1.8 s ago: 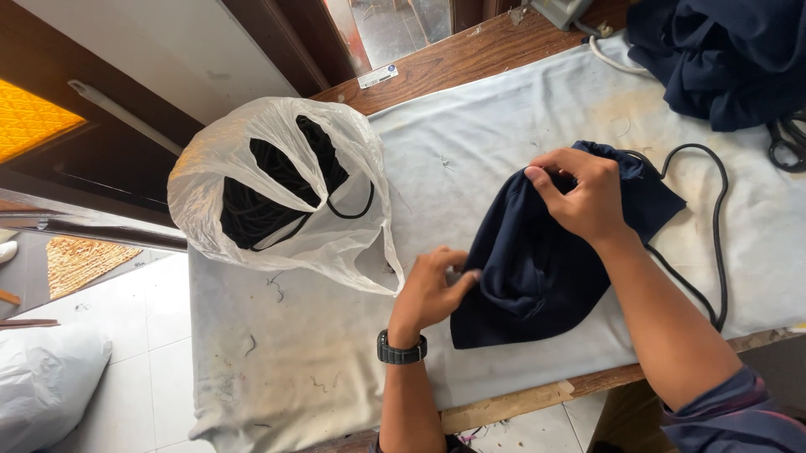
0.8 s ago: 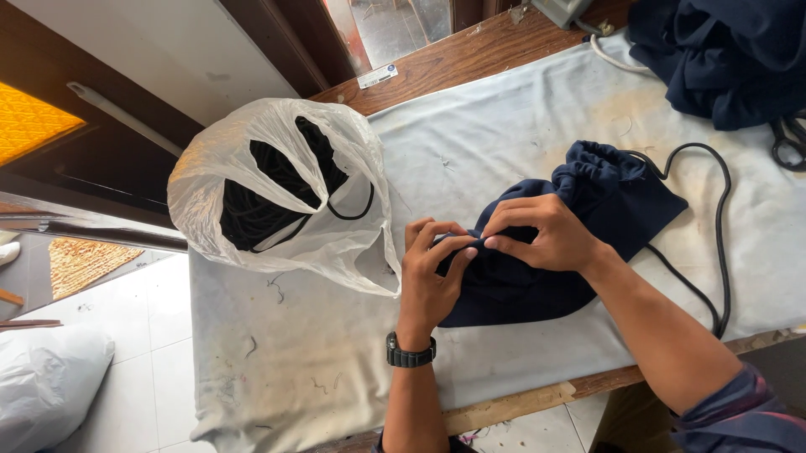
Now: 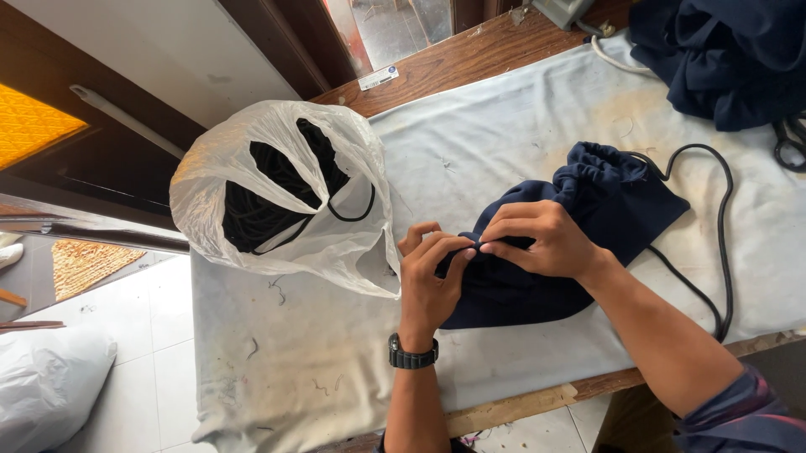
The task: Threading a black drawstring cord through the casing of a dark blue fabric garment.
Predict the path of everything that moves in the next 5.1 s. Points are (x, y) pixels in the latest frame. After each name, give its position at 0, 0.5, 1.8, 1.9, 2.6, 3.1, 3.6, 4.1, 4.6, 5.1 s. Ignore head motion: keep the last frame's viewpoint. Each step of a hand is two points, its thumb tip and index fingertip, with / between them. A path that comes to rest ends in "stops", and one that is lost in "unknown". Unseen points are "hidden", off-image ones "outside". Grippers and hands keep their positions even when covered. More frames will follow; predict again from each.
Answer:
dark blue fabric garment: (560, 254) (556, 263) (526, 258) (522, 249) (508, 240) (526, 237) (563, 228) (561, 226) (536, 240) (535, 261)
black drawstring cord: (722, 234) (722, 235) (726, 233) (734, 196) (670, 270) (736, 238) (729, 239) (729, 238) (724, 233) (722, 228)
left hand: (473, 245)/(473, 246) (452, 242)/(454, 248) (359, 247)/(371, 252) (330, 256)/(344, 258) (302, 265)/(320, 267) (393, 237)/(399, 242) (460, 241)/(459, 229) (467, 250)/(466, 238) (432, 249)/(434, 244) (419, 235)/(422, 234)
right hand: (481, 241)/(482, 246) (493, 229)/(494, 229) (607, 155)/(605, 169) (639, 137)/(630, 156) (725, 118)/(685, 158) (566, 164)/(587, 153) (465, 240)/(464, 232) (468, 239)/(463, 234) (528, 198)/(524, 208) (499, 221)/(493, 230)

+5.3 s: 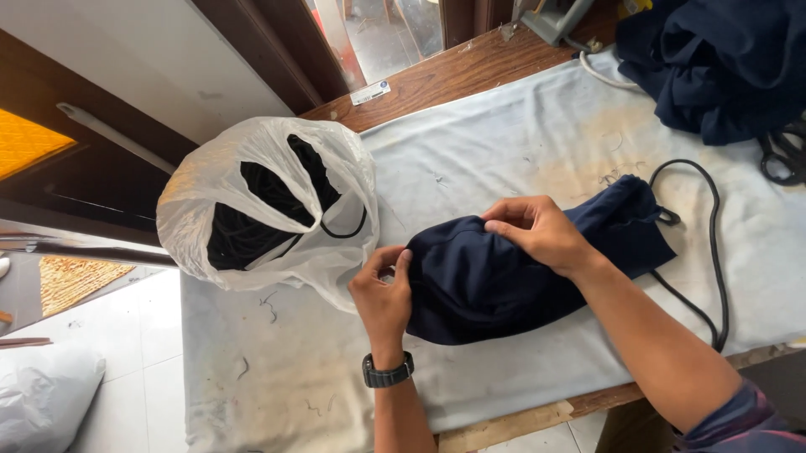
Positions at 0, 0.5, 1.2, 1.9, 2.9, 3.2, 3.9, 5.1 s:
dark blue fabric garment: (526, 274) (530, 271) (532, 281) (538, 285) (541, 288) (542, 290) (542, 290) (527, 265)
left hand: (409, 251)/(407, 248) (428, 258)/(418, 248) (432, 268)/(422, 268) (460, 258)/(456, 256) (462, 259)/(462, 260) (452, 257)/(457, 258) (453, 258)/(455, 261) (413, 254)/(418, 256)
right hand: (485, 224)/(481, 224) (510, 210)/(503, 202) (488, 226)/(482, 227) (470, 252)/(468, 254) (467, 256)/(465, 258) (468, 250)/(466, 250) (468, 255)/(466, 251) (551, 174)/(579, 153)

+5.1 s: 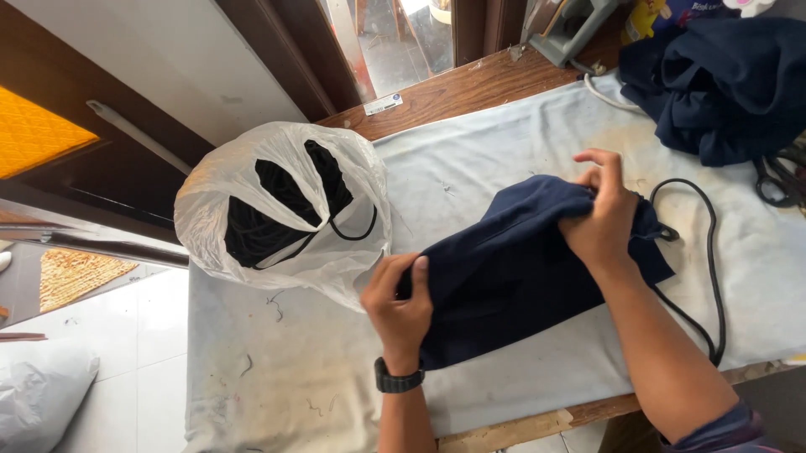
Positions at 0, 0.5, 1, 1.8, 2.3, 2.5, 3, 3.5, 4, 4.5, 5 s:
dark blue fabric garment: (529, 271) (544, 281) (538, 288) (527, 284) (539, 287) (539, 288) (539, 288) (526, 283) (544, 281) (559, 300) (564, 293)
black drawstring cord: (710, 258) (714, 258) (716, 258) (715, 260) (714, 259) (714, 260) (713, 260) (715, 260) (714, 260) (714, 346) (754, 304)
left hand: (419, 255)/(424, 258) (471, 268)/(467, 265) (452, 266)/(453, 264) (430, 260)/(432, 266) (460, 265)/(458, 268) (459, 266)/(455, 264) (465, 270)/(465, 269) (437, 260)/(439, 264) (463, 267)/(463, 268) (485, 268)/(484, 273) (478, 276)/(480, 268)
right hand: (553, 185)/(580, 165) (468, 269)/(464, 264) (478, 258)/(474, 256) (490, 242)/(500, 240) (467, 266)/(465, 256) (474, 259)/(477, 259) (467, 267)/(472, 269) (492, 238)/(500, 241) (470, 267)/(468, 266) (512, 258)/(507, 256) (561, 228)/(559, 233)

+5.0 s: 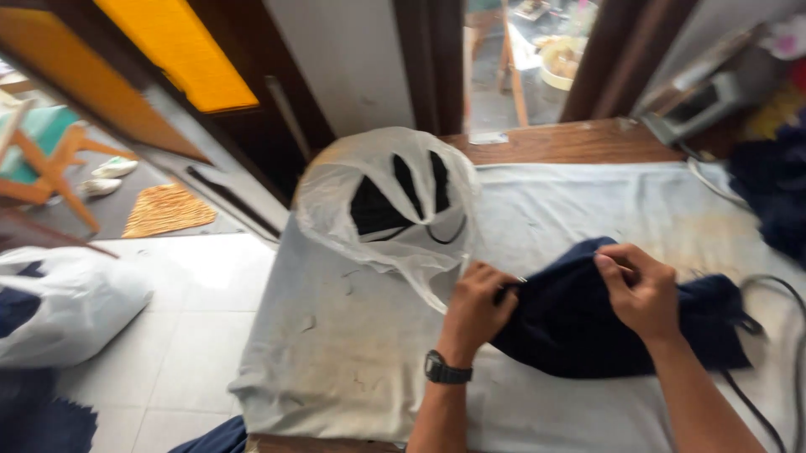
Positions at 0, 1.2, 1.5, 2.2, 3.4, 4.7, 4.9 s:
dark blue fabric garment: (598, 321) (570, 286) (572, 283) (570, 278) (578, 284) stops
black drawstring cord: (798, 359) (714, 292) (713, 289) (708, 286) (717, 292) stops
left hand: (514, 290)/(517, 283) (495, 272)/(495, 269) (494, 270)/(494, 269) (501, 276)/(502, 280) (496, 275)/(498, 279) (495, 280)/(492, 279) (492, 277)/(491, 274)
right hand: (603, 257)/(599, 262) (504, 267)/(502, 271) (504, 268)/(502, 272) (497, 291)/(505, 290) (503, 293)/(501, 278) (501, 288)/(497, 268) (500, 283)/(498, 277)

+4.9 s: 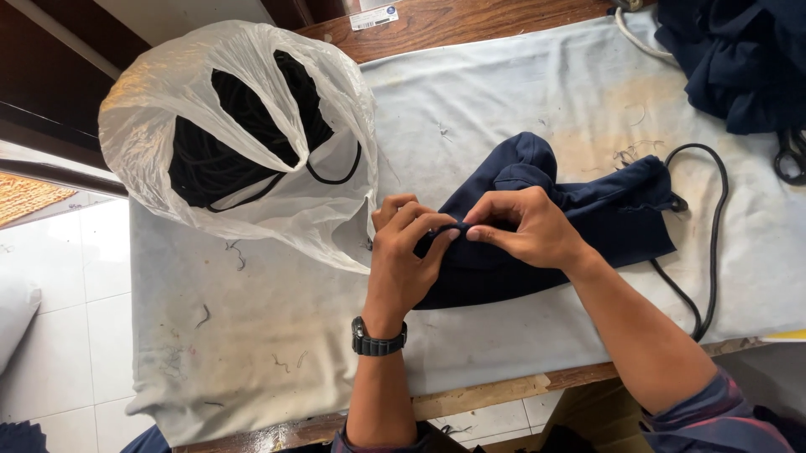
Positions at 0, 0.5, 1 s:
left hand: (457, 228)/(456, 225) (464, 227)/(465, 228) (445, 215)/(443, 219)
right hand: (467, 232)/(465, 225) (465, 233)/(466, 222) (488, 216)/(484, 209)

